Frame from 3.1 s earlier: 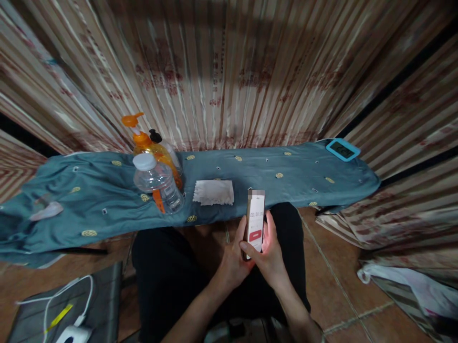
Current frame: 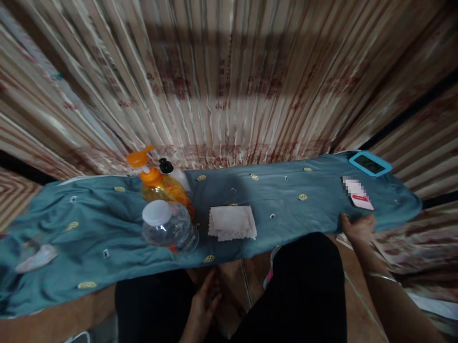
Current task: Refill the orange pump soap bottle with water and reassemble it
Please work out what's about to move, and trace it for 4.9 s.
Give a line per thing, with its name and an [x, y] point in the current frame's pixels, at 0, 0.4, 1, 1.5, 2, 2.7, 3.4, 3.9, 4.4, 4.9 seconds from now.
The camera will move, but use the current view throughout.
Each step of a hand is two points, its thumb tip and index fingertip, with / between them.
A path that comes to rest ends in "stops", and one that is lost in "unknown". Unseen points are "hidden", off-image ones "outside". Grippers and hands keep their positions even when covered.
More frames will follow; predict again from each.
clear plastic water bottle: [172, 229] [172, 229] [175, 225] [172, 223] [171, 223] [188, 237] [189, 232] [189, 228] [193, 227] [195, 223]
white bottle cap: [157, 212] [157, 212] [164, 208] [161, 207] [160, 207] [173, 221] [171, 222] [170, 224] [172, 228] [170, 228]
left hand: [220, 293]/[219, 272] [207, 297]/[210, 288] [194, 238]/[164, 219] [192, 235]/[171, 227] [193, 235]/[171, 225] [205, 237]/[189, 227] [207, 236]/[191, 226] [207, 236]/[189, 223] [210, 239]/[190, 220] [211, 239]/[191, 221]
right hand: [339, 213]/[357, 207] [324, 215]/[335, 210] [287, 217]/[292, 205] [297, 224]/[301, 214] [224, 241]/[225, 218] [142, 222]/[158, 193] [157, 216]/[151, 214] [160, 221]/[180, 207] [167, 228]/[182, 203] [170, 226]/[195, 209]

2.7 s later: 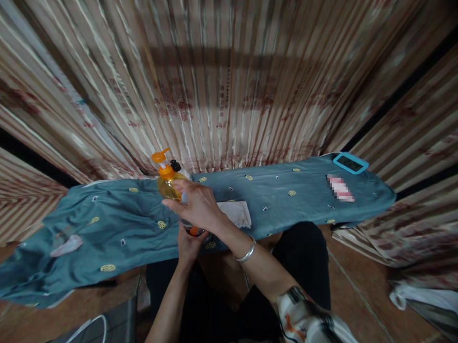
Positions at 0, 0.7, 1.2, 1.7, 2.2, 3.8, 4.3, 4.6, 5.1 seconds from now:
clear plastic water bottle: [192, 225] [194, 221] [194, 217] [197, 216] stops
white bottle cap: [184, 197] [184, 196] [184, 197] [186, 199] [185, 198] [183, 202] [183, 201] [183, 201] [190, 190]
right hand: [159, 205]/[170, 185] [170, 202]/[165, 201] [173, 203]/[186, 196] [178, 208]/[188, 194] [180, 207]/[199, 197] [190, 206]/[190, 198] [189, 210]/[184, 194] [191, 208]/[186, 196] [193, 197]/[190, 189]

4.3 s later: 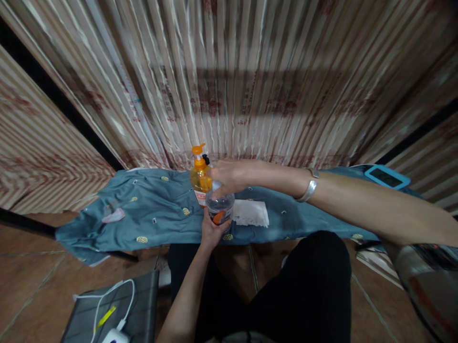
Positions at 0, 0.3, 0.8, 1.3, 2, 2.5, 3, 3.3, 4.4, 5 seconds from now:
white bottle cap: [217, 186] [217, 186] [223, 177] [275, 212] [281, 208] [282, 209] [284, 207] [286, 207] stops
right hand: [217, 196]/[214, 183] [220, 195]/[215, 185] [223, 185]/[219, 179] [268, 216]/[270, 209] [276, 212]/[278, 205] [276, 214]/[278, 205] [278, 210]/[281, 204] [280, 208]/[284, 203] [279, 208]/[286, 198] [209, 171]/[211, 155]

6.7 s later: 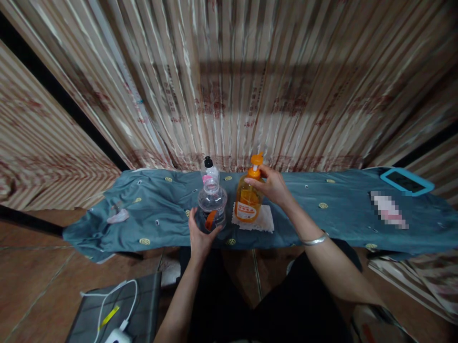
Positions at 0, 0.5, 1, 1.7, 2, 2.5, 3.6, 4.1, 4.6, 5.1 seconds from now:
orange pump with tube: [255, 168] [261, 173] [262, 172] [262, 174] [262, 175] [263, 176] [264, 178] [265, 177] [292, 144] [328, 134]
left hand: [219, 225]/[195, 208] [258, 220]/[234, 194] [261, 212]/[247, 195] stops
right hand: [243, 178]/[249, 174] [250, 183]/[251, 181] [247, 180]/[249, 177] [255, 184]/[254, 180] [254, 181]/[257, 177] [254, 184]/[257, 179] [252, 190]/[253, 180] [253, 189]/[252, 187] [278, 159]/[281, 155] [313, 146]/[315, 137]

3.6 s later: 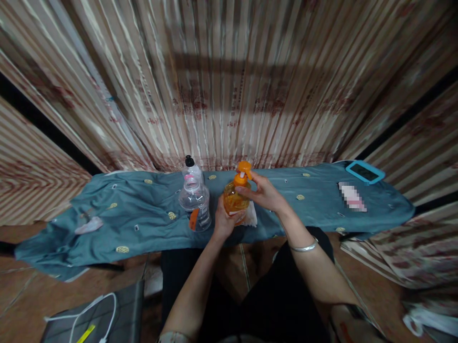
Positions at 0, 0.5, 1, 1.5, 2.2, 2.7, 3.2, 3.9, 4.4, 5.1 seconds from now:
orange pump with tube: [243, 174] [244, 173] [263, 140] [291, 130] [342, 131] [404, 143] [265, 194] [261, 197] [267, 199] [267, 199]
left hand: [245, 211]/[228, 194] [244, 211]/[228, 194] [244, 211]/[228, 194] [245, 211]/[229, 194] [244, 211]/[228, 194] [244, 211]/[228, 195] [243, 212]/[228, 195] [243, 212]/[229, 195] [245, 213]/[223, 191] [203, 234]/[180, 220]
right hand: [232, 186]/[234, 178] [233, 186]/[234, 184] [251, 155]/[256, 152] [279, 141]/[283, 134] [327, 143]/[329, 131] [382, 150]/[383, 153] [260, 197]/[258, 187] [259, 202]/[255, 192] [237, 209]/[236, 194] [236, 205]/[240, 195]

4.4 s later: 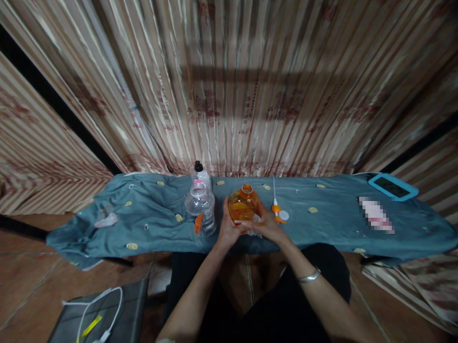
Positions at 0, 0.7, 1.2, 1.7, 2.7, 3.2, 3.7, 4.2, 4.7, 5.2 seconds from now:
clear plastic water bottle: [201, 209] [201, 209] [202, 206] [202, 208] [215, 227] [244, 248] [274, 248] [287, 240] [282, 236] [289, 243]
left hand: [251, 221]/[230, 197] [208, 239]/[187, 222] [215, 224]/[193, 209] [214, 229]/[198, 215] [230, 252]/[216, 234] [269, 292]/[253, 256] [269, 296]/[247, 229] [253, 215]/[239, 186] [253, 215]/[244, 196] [250, 215]/[242, 196]
right hand: [243, 217]/[243, 201] [243, 212]/[247, 202] [243, 214]/[250, 200] [250, 223]/[264, 209] [235, 242]/[234, 227] [267, 253]/[246, 253] unknown

